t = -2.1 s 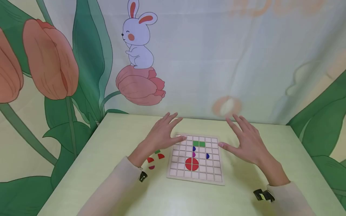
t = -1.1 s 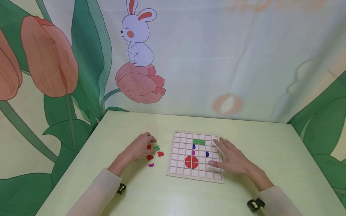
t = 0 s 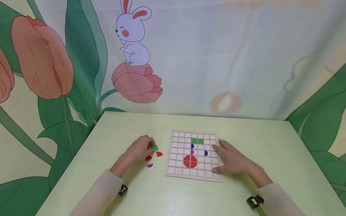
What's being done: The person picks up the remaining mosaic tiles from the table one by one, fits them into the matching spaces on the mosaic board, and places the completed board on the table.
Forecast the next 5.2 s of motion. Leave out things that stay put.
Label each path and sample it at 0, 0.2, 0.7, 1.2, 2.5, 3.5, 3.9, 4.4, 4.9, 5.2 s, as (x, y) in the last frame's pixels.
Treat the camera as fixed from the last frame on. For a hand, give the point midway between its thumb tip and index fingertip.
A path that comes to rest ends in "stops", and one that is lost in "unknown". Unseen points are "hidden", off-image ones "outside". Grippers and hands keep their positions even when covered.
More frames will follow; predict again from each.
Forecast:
green square tile: (155, 148) (155, 148) (162, 144) (192, 137) (207, 143) stops
left hand: (157, 146) (157, 146) (163, 141) (189, 133) (204, 137) (164, 139) (155, 152) (152, 161) stops

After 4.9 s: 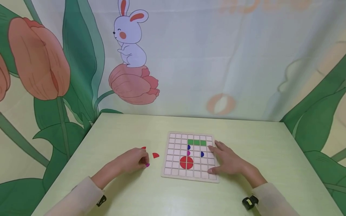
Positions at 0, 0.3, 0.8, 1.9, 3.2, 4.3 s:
magenta semicircle tile: (147, 164) (147, 165) (150, 164) (198, 148) (202, 149) (202, 148)
left hand: (149, 162) (149, 162) (153, 162) (197, 142) (200, 143) (181, 136)

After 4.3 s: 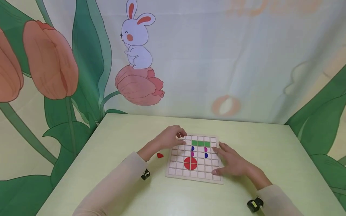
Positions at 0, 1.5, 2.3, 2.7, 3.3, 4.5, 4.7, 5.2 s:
red quarter-circle tile: hidden (149, 149) (166, 150) (165, 151) (164, 150) (190, 153) (195, 155) (201, 158)
left hand: (185, 137) (150, 146) (168, 145) (167, 148) (167, 146) (190, 147) (196, 149) (201, 152)

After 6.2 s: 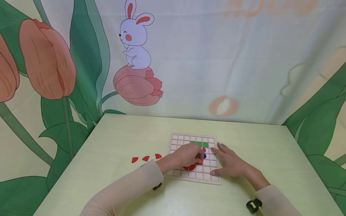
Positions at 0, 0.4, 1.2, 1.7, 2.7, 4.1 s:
red quarter-circle tile: (158, 156) (158, 156) (158, 156) (159, 156) (182, 151) (206, 162)
left hand: (199, 158) (197, 157) (162, 150) (159, 153) (182, 145) (202, 155)

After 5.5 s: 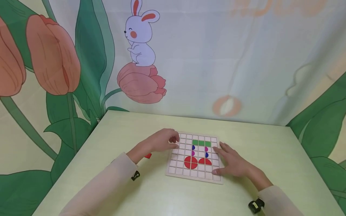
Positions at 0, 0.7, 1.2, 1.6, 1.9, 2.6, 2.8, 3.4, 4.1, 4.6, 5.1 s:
red quarter-circle tile: (149, 156) (149, 155) (149, 155) (147, 156) (152, 157) (181, 158) (187, 159) (196, 163) (202, 166) stops
left hand: (178, 142) (152, 152) (151, 154) (152, 153) (158, 152) (181, 152) (187, 153) (195, 156) (199, 158) (199, 162) (199, 163)

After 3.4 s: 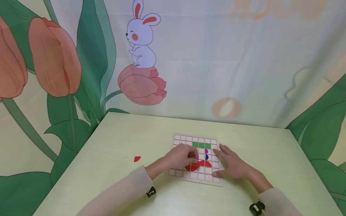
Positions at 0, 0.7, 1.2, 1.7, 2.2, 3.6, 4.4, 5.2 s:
red quarter-circle tile: (197, 164) (203, 168) stops
red quarter-circle tile: (137, 159) (137, 159) (137, 159) (137, 159) (137, 159) (138, 158) (140, 159) (181, 156)
left hand: (195, 157) (199, 160) (199, 163) (200, 164) (182, 152) (142, 156) (143, 155) (182, 151)

